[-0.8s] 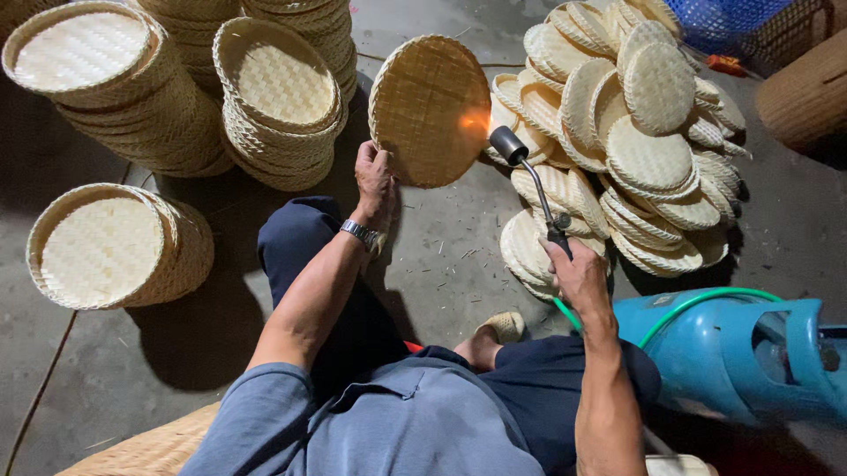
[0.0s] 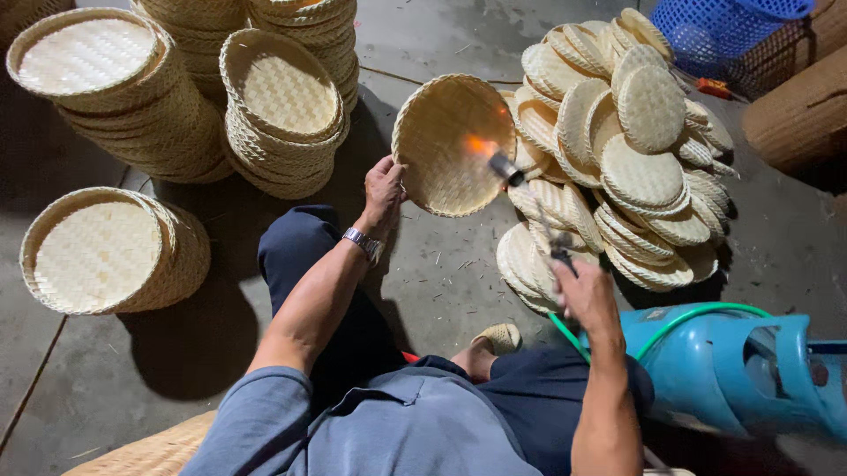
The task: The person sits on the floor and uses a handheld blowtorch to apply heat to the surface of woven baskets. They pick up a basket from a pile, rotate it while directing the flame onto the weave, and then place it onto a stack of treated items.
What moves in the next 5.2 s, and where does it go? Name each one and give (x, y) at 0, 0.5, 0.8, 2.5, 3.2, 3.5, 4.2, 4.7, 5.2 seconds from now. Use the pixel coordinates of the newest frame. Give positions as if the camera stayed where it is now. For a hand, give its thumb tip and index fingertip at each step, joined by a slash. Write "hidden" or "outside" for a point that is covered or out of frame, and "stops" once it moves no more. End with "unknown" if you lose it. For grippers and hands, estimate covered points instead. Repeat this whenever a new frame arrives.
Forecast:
gas blowtorch: (537, 212) (506, 226) (523, 177) (586, 153) (666, 172) (675, 170) (679, 180) (661, 184) (606, 190)
round woven bamboo basket: (454, 145) (443, 138) (465, 154) (68, 261) (102, 235) stops
shallow woven bamboo basket: hidden hidden hidden hidden hidden hidden (538, 195) (501, 213) (410, 232)
shallow woven bamboo basket: hidden hidden hidden hidden hidden hidden hidden (530, 233) (452, 213)
left hand: (403, 165)/(410, 159) (399, 157)/(404, 152) (413, 165)/(420, 161) (95, 308)/(90, 312) (344, 149)/(339, 127) (460, 194)/(464, 182) (522, 213)/(544, 205) (485, 243)/(505, 219) (392, 215)/(386, 214)
right hand: (549, 261)/(551, 277) (538, 269)/(539, 278) (536, 237)/(538, 251) (578, 221)/(581, 238) (632, 226)/(634, 236) (637, 215)/(634, 225) (637, 221)/(633, 229) (625, 227)/(621, 237) (596, 238)/(590, 247)

